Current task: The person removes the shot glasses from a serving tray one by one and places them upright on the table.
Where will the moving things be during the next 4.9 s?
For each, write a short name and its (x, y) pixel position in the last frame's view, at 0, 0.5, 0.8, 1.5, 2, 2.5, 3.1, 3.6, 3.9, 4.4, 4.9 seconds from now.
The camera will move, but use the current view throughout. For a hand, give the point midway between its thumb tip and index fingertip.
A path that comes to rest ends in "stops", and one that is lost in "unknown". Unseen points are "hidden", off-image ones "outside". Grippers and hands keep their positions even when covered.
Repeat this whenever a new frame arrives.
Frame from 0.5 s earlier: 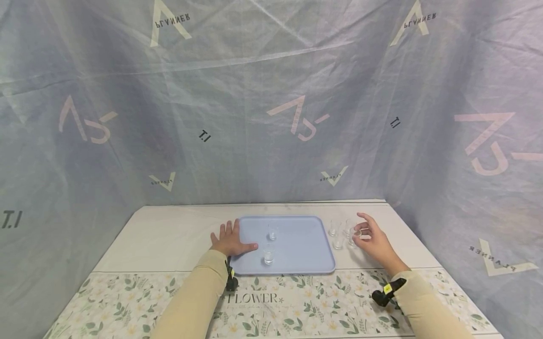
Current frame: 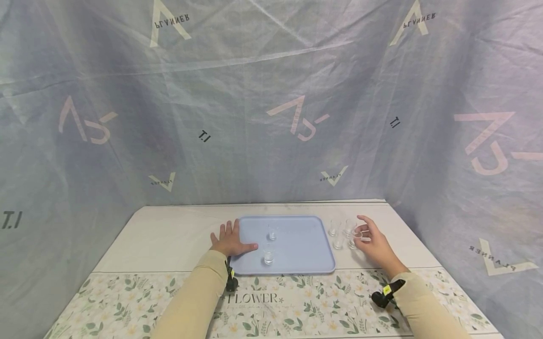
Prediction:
clear shot glass: (271, 232) (271, 232) (271, 232) (271, 232) (271, 232) (271, 232) (273, 231) (283, 232) (292, 233) (307, 238) (319, 237)
right hand: (358, 229) (358, 226) (352, 212) (302, 205) (282, 214) (274, 220) (274, 217) (284, 219) (294, 221) (308, 223) (319, 225)

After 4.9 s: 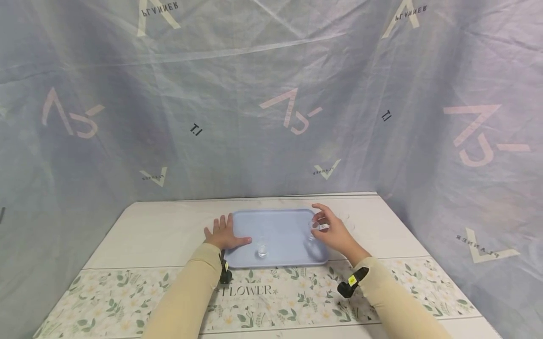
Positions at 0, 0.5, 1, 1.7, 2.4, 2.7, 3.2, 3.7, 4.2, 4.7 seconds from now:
clear shot glass: (312, 231) (324, 234) (337, 235) (337, 241) stops
right hand: (313, 219) (325, 222) (337, 223) (336, 229) (336, 235) (336, 235) (338, 226) (317, 218) (291, 220) (269, 229)

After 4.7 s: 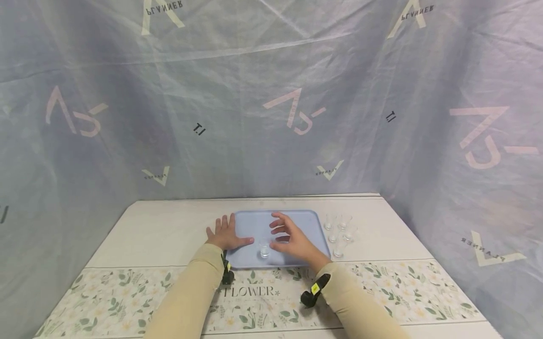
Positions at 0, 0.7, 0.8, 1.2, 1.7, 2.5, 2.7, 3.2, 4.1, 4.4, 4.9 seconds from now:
clear shot glass: (264, 249) (264, 248) (264, 249) (265, 247) (272, 244) (308, 239) (312, 237) (326, 235) (356, 233) (359, 235) (356, 243)
right hand: (272, 230) (265, 236) (266, 236) (265, 235) (273, 231) (309, 226) (313, 225) (327, 222) (359, 221) (363, 223) (360, 231)

